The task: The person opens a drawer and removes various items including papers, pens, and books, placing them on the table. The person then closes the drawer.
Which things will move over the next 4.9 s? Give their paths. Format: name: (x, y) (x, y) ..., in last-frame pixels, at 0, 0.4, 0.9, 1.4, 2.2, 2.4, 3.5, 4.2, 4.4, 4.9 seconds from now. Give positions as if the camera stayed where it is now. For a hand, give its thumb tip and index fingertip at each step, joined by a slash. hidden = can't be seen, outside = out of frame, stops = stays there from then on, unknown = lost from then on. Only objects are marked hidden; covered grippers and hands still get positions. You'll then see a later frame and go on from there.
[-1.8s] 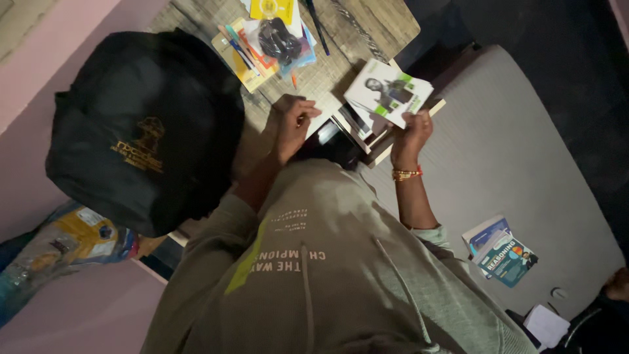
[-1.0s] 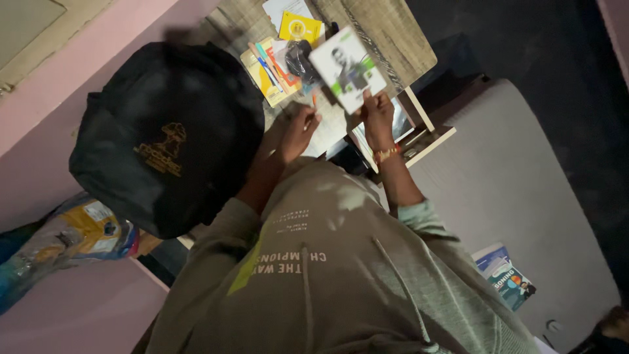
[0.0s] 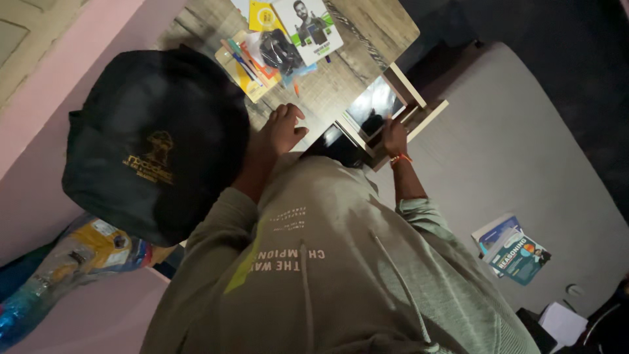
black motorcycle notebook: (374, 104) (374, 104) (382, 103) (380, 97) (393, 37) (341, 29) (319, 33) stops
right hand: (385, 111)/(383, 124) (353, 125)/(356, 132) (363, 128)/(364, 130) (376, 110)/(375, 119) (395, 75)/(394, 78) (348, 60)/(349, 67) (356, 124)/(356, 121) (360, 112)/(365, 116) (365, 113)/(378, 115) (379, 100)/(404, 90)

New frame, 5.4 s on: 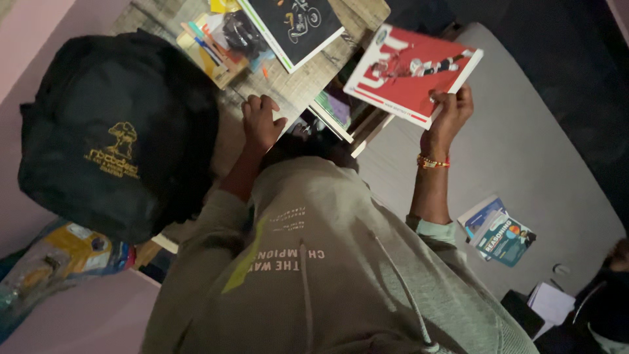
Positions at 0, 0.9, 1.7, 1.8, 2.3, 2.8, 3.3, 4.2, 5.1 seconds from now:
red footballer notebook: (413, 74) (315, 32) (329, 25) (329, 25) (329, 25) (329, 25) (329, 25) (329, 25) hidden
green kingfisher notebook: (334, 108) (334, 108) (334, 108) (334, 108) (334, 108) (415, 89) (394, 85) (451, 78) (323, 35)
left hand: (285, 120)/(275, 107) (296, 82)/(295, 80) (301, 107)/(297, 104) (302, 111)/(296, 107) (306, 115)/(295, 113) (312, 119)/(305, 117) (310, 117)/(303, 115) (307, 115)/(301, 110) (309, 119)/(304, 115)
right hand: (444, 92)/(446, 84) (337, 75)/(340, 67) (378, 104)/(373, 105) (374, 106)/(369, 110) (358, 121)/(359, 119) (362, 121)/(363, 114) (382, 102)/(393, 106) (463, 96)/(456, 100) (339, 87)/(340, 97)

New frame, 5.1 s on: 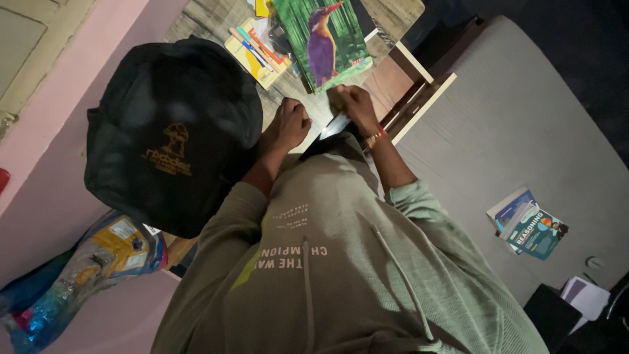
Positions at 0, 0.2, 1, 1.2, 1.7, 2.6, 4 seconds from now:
wooden drawer: (401, 93) (401, 93) (401, 93) (401, 93) (394, 89) (388, 82) (392, 87)
right hand: (339, 89)/(340, 98) (369, 111)/(375, 106) (358, 106)/(360, 117) (360, 105)/(361, 117) (390, 118)/(397, 109) (383, 97)/(405, 82) (385, 109)/(414, 93)

